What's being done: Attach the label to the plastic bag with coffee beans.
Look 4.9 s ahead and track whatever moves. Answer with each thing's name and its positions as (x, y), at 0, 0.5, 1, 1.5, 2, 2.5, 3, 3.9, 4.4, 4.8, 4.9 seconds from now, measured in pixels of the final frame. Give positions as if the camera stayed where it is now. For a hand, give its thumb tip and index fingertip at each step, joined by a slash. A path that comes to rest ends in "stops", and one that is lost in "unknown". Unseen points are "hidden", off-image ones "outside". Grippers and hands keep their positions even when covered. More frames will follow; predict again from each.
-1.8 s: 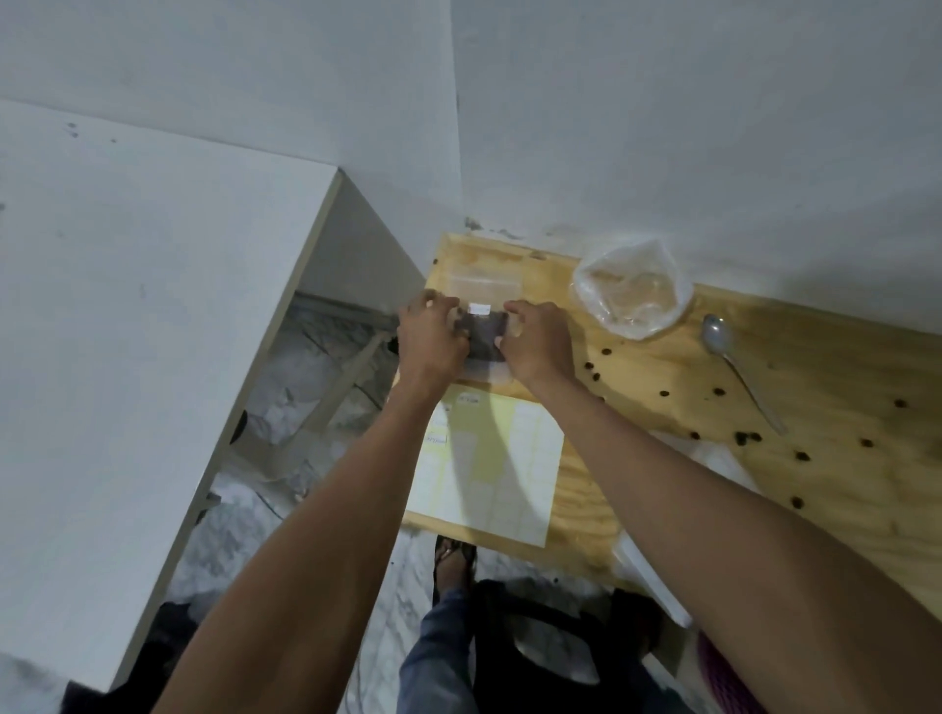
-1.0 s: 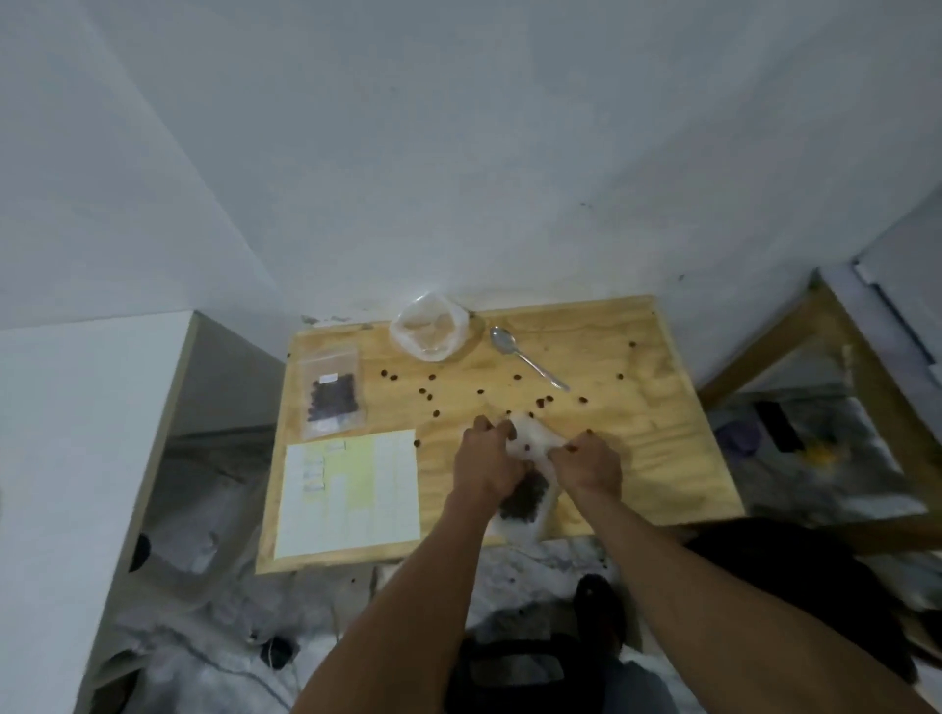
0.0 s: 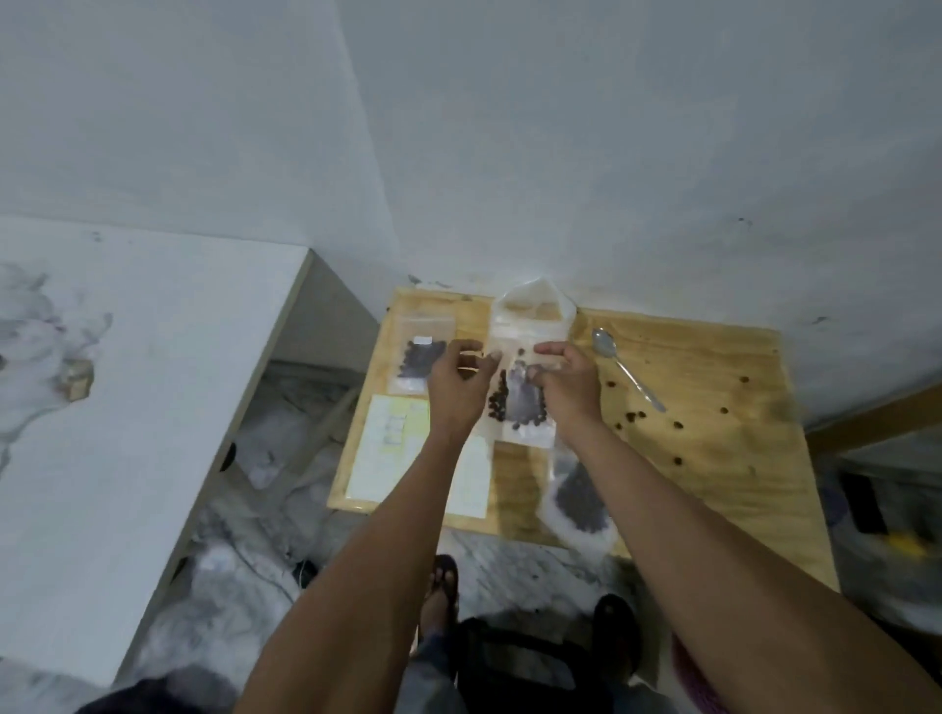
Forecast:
clear bag of coffee beans: (521, 389) (462, 395) (470, 403) (483, 404) (506, 401) (482, 393) (423, 346) stops
clear bag of coffee beans: (580, 498) (580, 498) (580, 498) (580, 498) (580, 498) (580, 498) (580, 498) (580, 498) (592, 491) (600, 462) (591, 442)
small white label: (397, 408) (393, 405) (389, 402) (481, 377) (505, 380) (480, 370) (420, 333) (421, 340) stops
left hand: (494, 355)/(483, 353) (380, 425)/(378, 399) (381, 419)/(385, 395) (466, 378)/(454, 356) (495, 382)/(498, 375) (466, 377)/(463, 359) (409, 342)/(393, 326) (550, 393)/(545, 382) (597, 468)/(586, 448) (589, 433)/(598, 420) (577, 410)/(586, 399)
right hand: (532, 375)/(533, 353) (476, 380)/(473, 361) (481, 388)/(479, 370) (501, 393)/(490, 370) (512, 376)/(514, 363) (490, 375)/(494, 357) (435, 353)/(439, 326) (583, 373)/(576, 372) (630, 478)/(633, 483) (643, 438)/(627, 435) (619, 419)/(615, 407)

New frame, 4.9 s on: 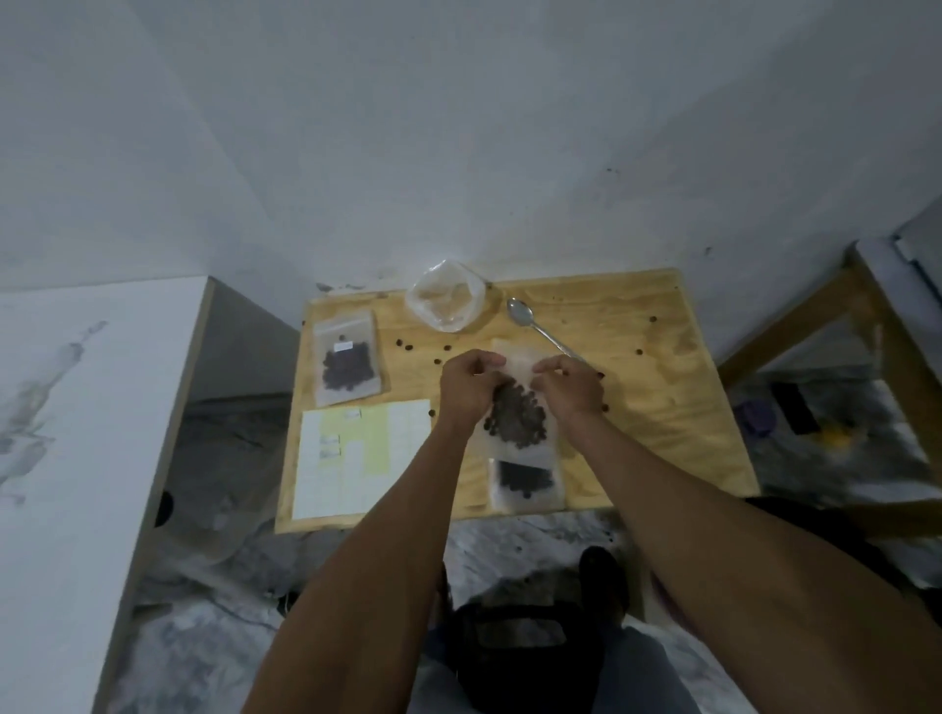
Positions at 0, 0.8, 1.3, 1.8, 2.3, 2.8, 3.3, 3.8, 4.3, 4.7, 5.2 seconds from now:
clear bag of coffee beans: (517, 408) (386, 402) (391, 409) (409, 396) (420, 390) (378, 383) (348, 359) (346, 350) (342, 358) stops
clear bag of coffee beans: (525, 477) (525, 477) (525, 477) (525, 477) (525, 477) (525, 477) (525, 477) (525, 477) (522, 456) (526, 454) (488, 405)
small white label: (330, 439) (321, 423) (315, 413) (400, 367) (409, 369) (363, 363) (335, 344) stops
left hand: (499, 381)/(504, 369) (316, 447)/(309, 423) (327, 423)/(319, 405) (383, 374)/(369, 356) (400, 368)/(401, 359) (356, 375)/(345, 358) (333, 361)/(316, 343) (361, 363)/(352, 347) (514, 438)/(491, 409) (509, 449)/(503, 427) (460, 406)/(457, 389)
right hand: (538, 380)/(532, 370) (396, 390)/(383, 368) (400, 397)/(386, 373) (401, 376)/(400, 355) (417, 366)/(412, 351) (385, 373)/(376, 346) (355, 355)/(361, 333) (387, 347)/(387, 341) (522, 408)/(526, 399) (538, 439)/(541, 431) (497, 397)/(484, 375)

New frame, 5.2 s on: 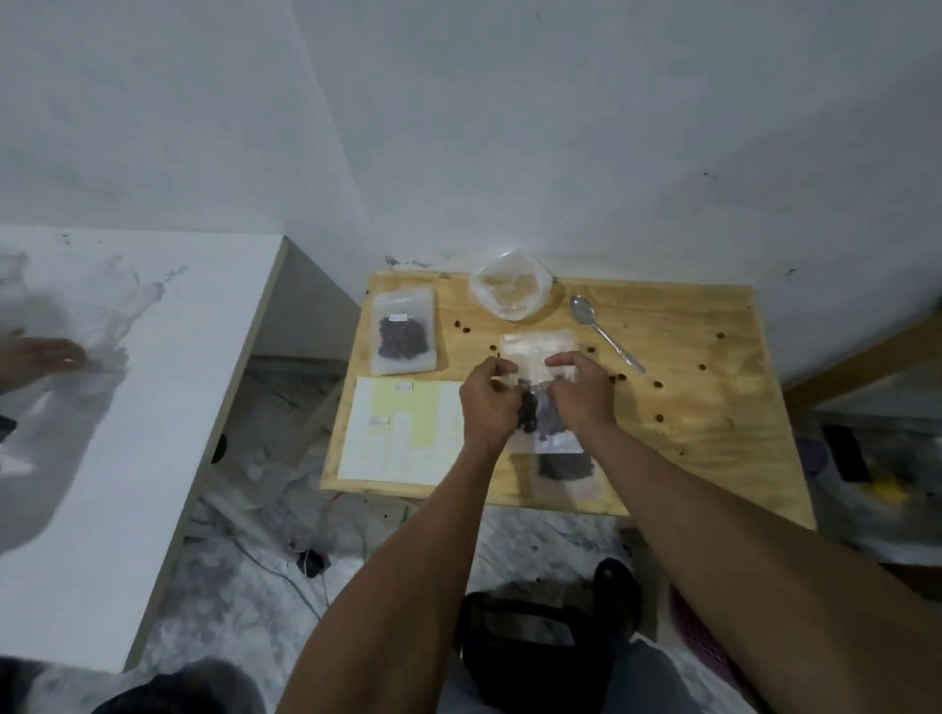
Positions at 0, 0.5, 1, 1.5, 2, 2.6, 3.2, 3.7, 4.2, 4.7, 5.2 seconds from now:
clear bag of coffee beans: (542, 397) (456, 394) (447, 403) (460, 404) (474, 395) (474, 382) (408, 329) (404, 326) stops
clear bag of coffee beans: (567, 468) (567, 468) (567, 468) (567, 468) (567, 468) (567, 468) (567, 468) (567, 468) (568, 444) (582, 442) (539, 406)
small white label: (380, 421) (395, 407) (411, 392) (428, 376) (461, 381) (461, 370) (397, 316) stops
left hand: (516, 393)/(515, 376) (384, 406)/(374, 400) (363, 427)/(374, 424) (422, 378)/(420, 380) (458, 378)/(456, 377) (448, 379)/(457, 355) (392, 328)/(377, 314) (410, 333)/(401, 318) (549, 424)/(523, 403) (550, 425)/(547, 417) (492, 373)/(492, 378)
right hand: (554, 390)/(545, 366) (467, 380)/(459, 361) (457, 390)/(445, 370) (467, 388)/(458, 368) (466, 376)/(473, 360) (470, 369)/(471, 345) (418, 325)/(417, 306) (439, 317)/(437, 304) (589, 409)/(584, 398) (592, 432)/(590, 420) (553, 392)/(545, 373)

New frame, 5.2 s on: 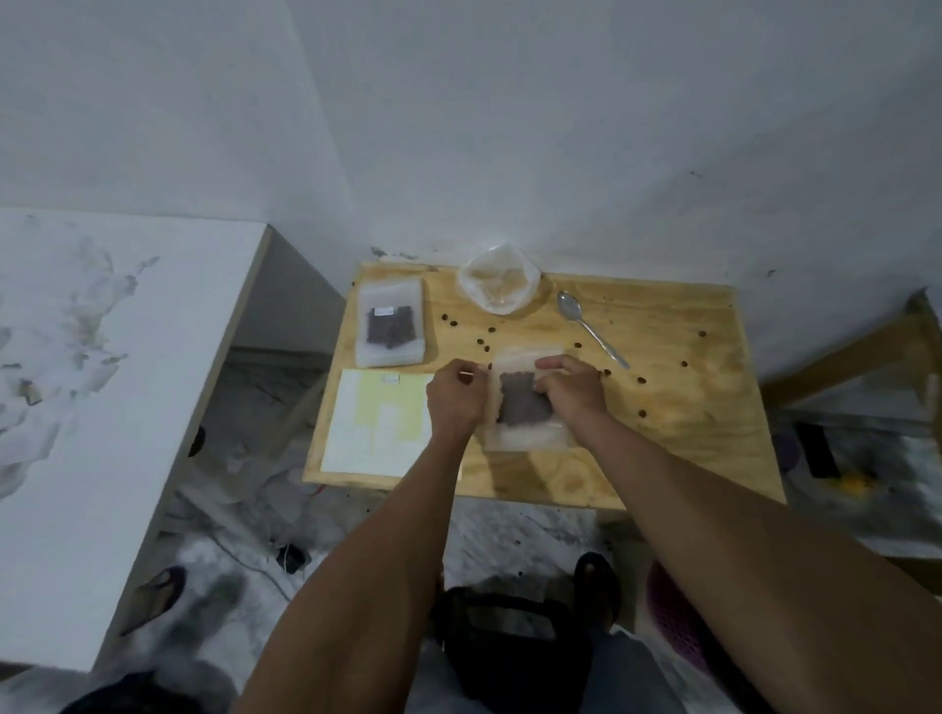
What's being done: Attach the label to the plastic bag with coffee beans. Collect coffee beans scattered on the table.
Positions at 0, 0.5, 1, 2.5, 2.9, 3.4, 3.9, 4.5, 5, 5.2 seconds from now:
clear bag of coffee beans: (525, 399) (456, 365) (452, 366) (476, 358) (417, 310) (393, 318) stops
small white label: (390, 378) hidden hidden (476, 345) (419, 304) (392, 310) stops
left hand: (479, 366)/(479, 371) (375, 387)/(370, 369) (370, 388)/(371, 375) (459, 353)/(468, 335) (407, 311)/(396, 295) (376, 317)/(369, 309) (442, 361)/(430, 347) (485, 423)/(445, 383) (490, 431)/(442, 380) (490, 429)/(442, 380)
right hand: (538, 386)/(531, 367) (478, 360)/(466, 337) (472, 363)/(461, 339) (487, 348)/(485, 332) (432, 324)/(432, 300) (407, 323)/(413, 305) (459, 323)/(452, 316) (466, 395)/(470, 385) (469, 387)/(472, 387) (474, 367)/(476, 366)

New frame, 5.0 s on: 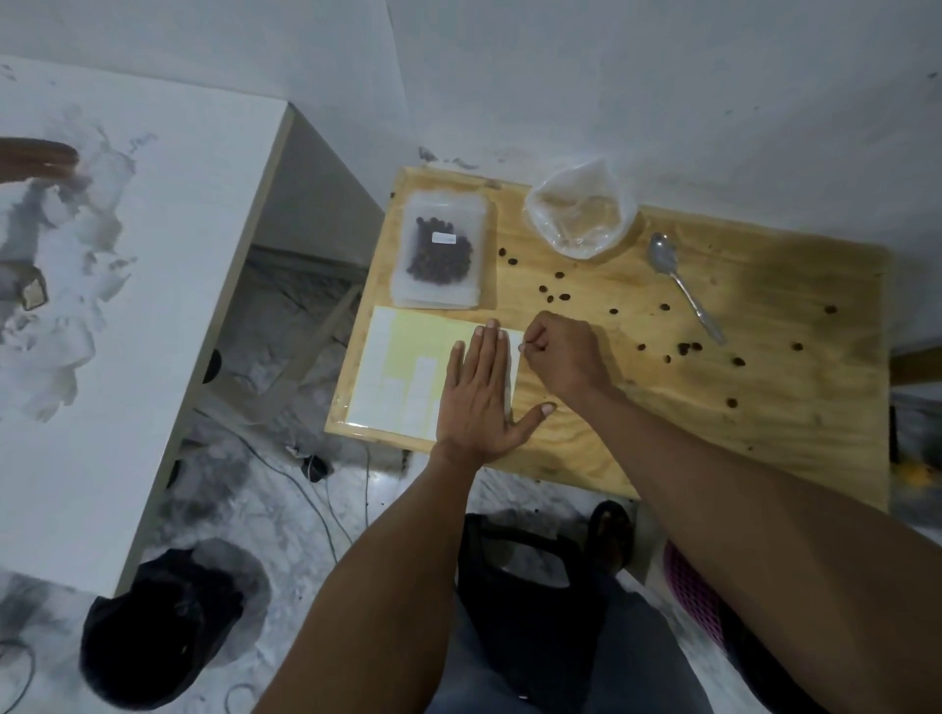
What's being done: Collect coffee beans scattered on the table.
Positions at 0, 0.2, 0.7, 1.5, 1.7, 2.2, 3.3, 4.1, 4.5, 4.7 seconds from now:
handful of coffee beans: (523, 347) (536, 333) (523, 266) (532, 251) (533, 251) (516, 253) (574, 297) (549, 285) (564, 293) (577, 283)
right hand: (526, 346)/(529, 347) (536, 324)/(539, 324) (515, 262)/(519, 259) (531, 244)/(524, 262) (538, 245)/(525, 237) (502, 249)/(507, 243) (563, 290)/(569, 311) (540, 275)/(544, 289) (567, 285)/(556, 285) (563, 280)/(563, 288)

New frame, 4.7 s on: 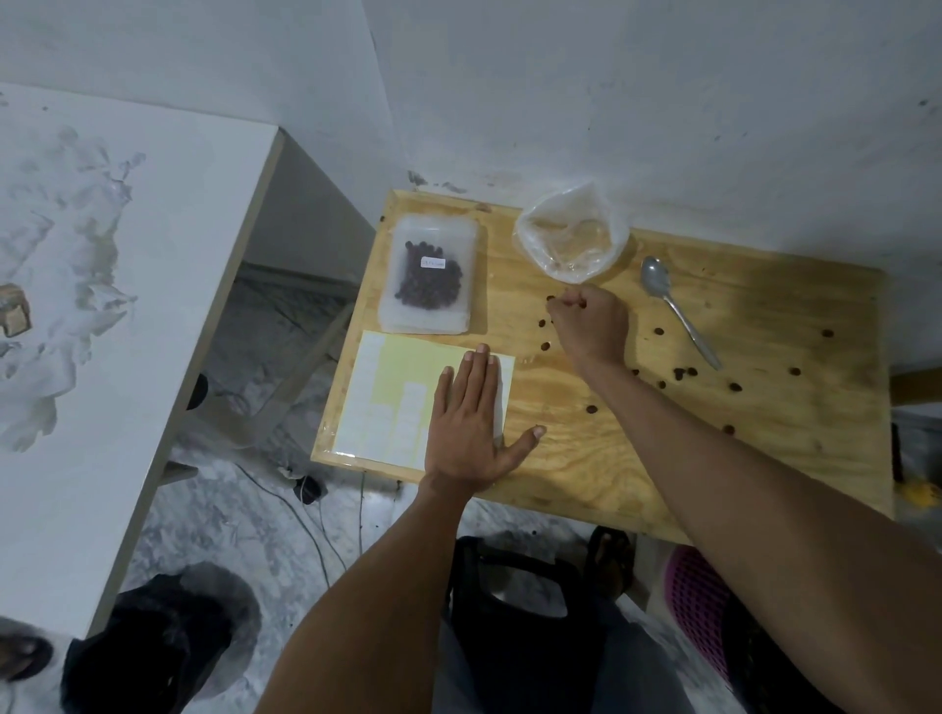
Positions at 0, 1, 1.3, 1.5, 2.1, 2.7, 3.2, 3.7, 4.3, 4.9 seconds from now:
handful of coffee beans: (568, 308) (561, 307) (574, 323) (576, 316) (587, 315) (567, 325) (581, 325) (560, 350) (567, 328) (558, 323)
right hand: (554, 305)/(554, 314) (561, 302)/(562, 313) (576, 317)/(566, 317) (577, 301)/(569, 305) (589, 307)/(564, 309) (558, 319)/(562, 322) (580, 313)/(566, 319) (541, 345)/(549, 340) (560, 313)/(558, 320) (537, 310)/(548, 323)

